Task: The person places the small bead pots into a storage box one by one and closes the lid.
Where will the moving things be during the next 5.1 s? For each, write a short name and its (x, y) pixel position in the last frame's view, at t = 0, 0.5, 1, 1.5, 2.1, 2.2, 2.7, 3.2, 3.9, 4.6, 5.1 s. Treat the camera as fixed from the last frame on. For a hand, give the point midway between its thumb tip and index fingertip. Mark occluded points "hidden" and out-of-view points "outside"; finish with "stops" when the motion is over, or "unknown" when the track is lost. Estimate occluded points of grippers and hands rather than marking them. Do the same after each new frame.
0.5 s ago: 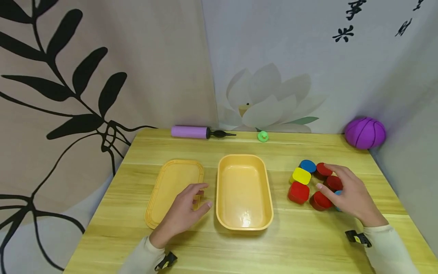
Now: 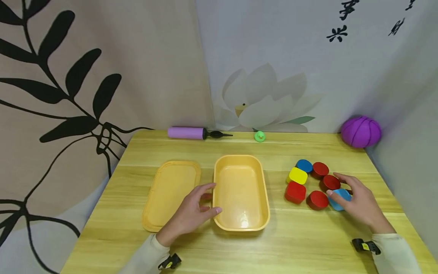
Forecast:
light blue square bead pot: (340, 199) (341, 199) (341, 200) (337, 192) (284, 182) (276, 183) (249, 190) (230, 207) (226, 214) stops
right hand: (327, 182) (329, 190) (333, 199) (331, 191) (278, 181) (270, 182) (242, 191) (223, 210) (218, 214) (245, 184) (288, 168)

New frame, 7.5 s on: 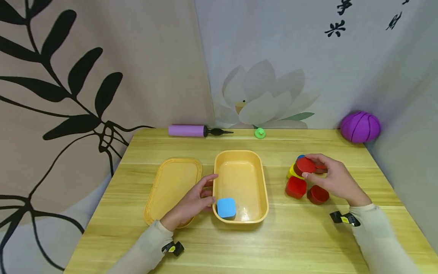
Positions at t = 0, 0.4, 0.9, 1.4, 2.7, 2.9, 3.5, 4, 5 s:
red round bead pot: (305, 167) (279, 170) (256, 184) (244, 202) (245, 211) stops
right hand: (299, 166) (275, 169) (250, 183) (239, 204) (245, 193) (257, 183) (308, 158) (317, 161) (320, 158)

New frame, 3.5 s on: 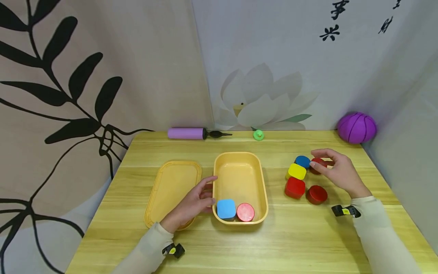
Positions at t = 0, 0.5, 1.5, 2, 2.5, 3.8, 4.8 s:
red round bead pot: (318, 165) (318, 165) (320, 161) (304, 157) (272, 161) (225, 191) (225, 192)
right hand: (306, 158) (315, 161) (318, 158) (301, 155) (268, 159) (220, 192) (235, 182)

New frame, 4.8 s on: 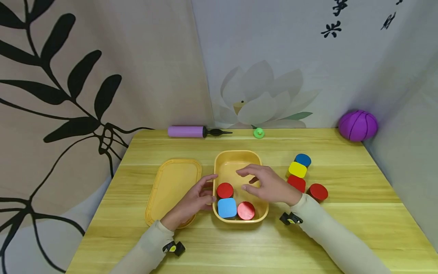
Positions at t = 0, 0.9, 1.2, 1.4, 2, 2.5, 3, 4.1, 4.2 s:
red round bead pot: (318, 193) (318, 193) (318, 193) (317, 193) (317, 192) (314, 181) (290, 170) (246, 185) (245, 187)
right hand: (235, 181) (298, 173) (307, 181) (309, 187) (309, 190) (307, 180) (283, 169) (239, 187) (238, 189)

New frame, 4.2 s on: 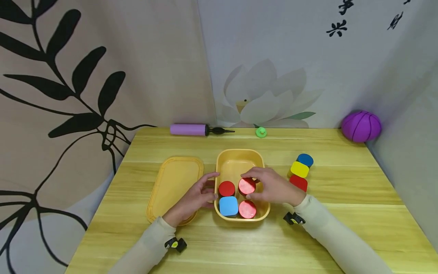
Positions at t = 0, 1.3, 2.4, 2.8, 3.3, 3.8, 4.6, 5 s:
blue round bead pot: (305, 160) (305, 160) (305, 160) (306, 160) (306, 160) (308, 158) (289, 151) (270, 154)
right hand: (240, 187) (240, 187) (301, 152) (304, 156) (302, 159) (304, 155) (285, 149) (265, 152)

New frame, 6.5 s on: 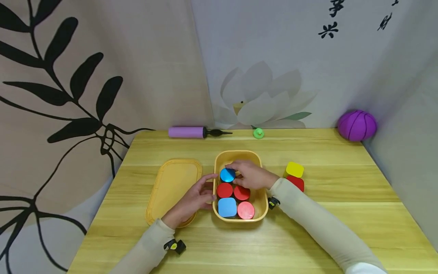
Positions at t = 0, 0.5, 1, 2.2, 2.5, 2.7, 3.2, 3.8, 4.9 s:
yellow square bead pot: (294, 170) (294, 170) (294, 170) (294, 170) (294, 170) (294, 170) (294, 169) (286, 158) (245, 167)
red square bead pot: (297, 183) (297, 183) (297, 183) (297, 183) (293, 186) (291, 188) stops
right hand: (225, 175) (225, 173) (235, 165) (295, 166) (294, 171) (292, 171) (291, 168) (283, 157) (241, 168)

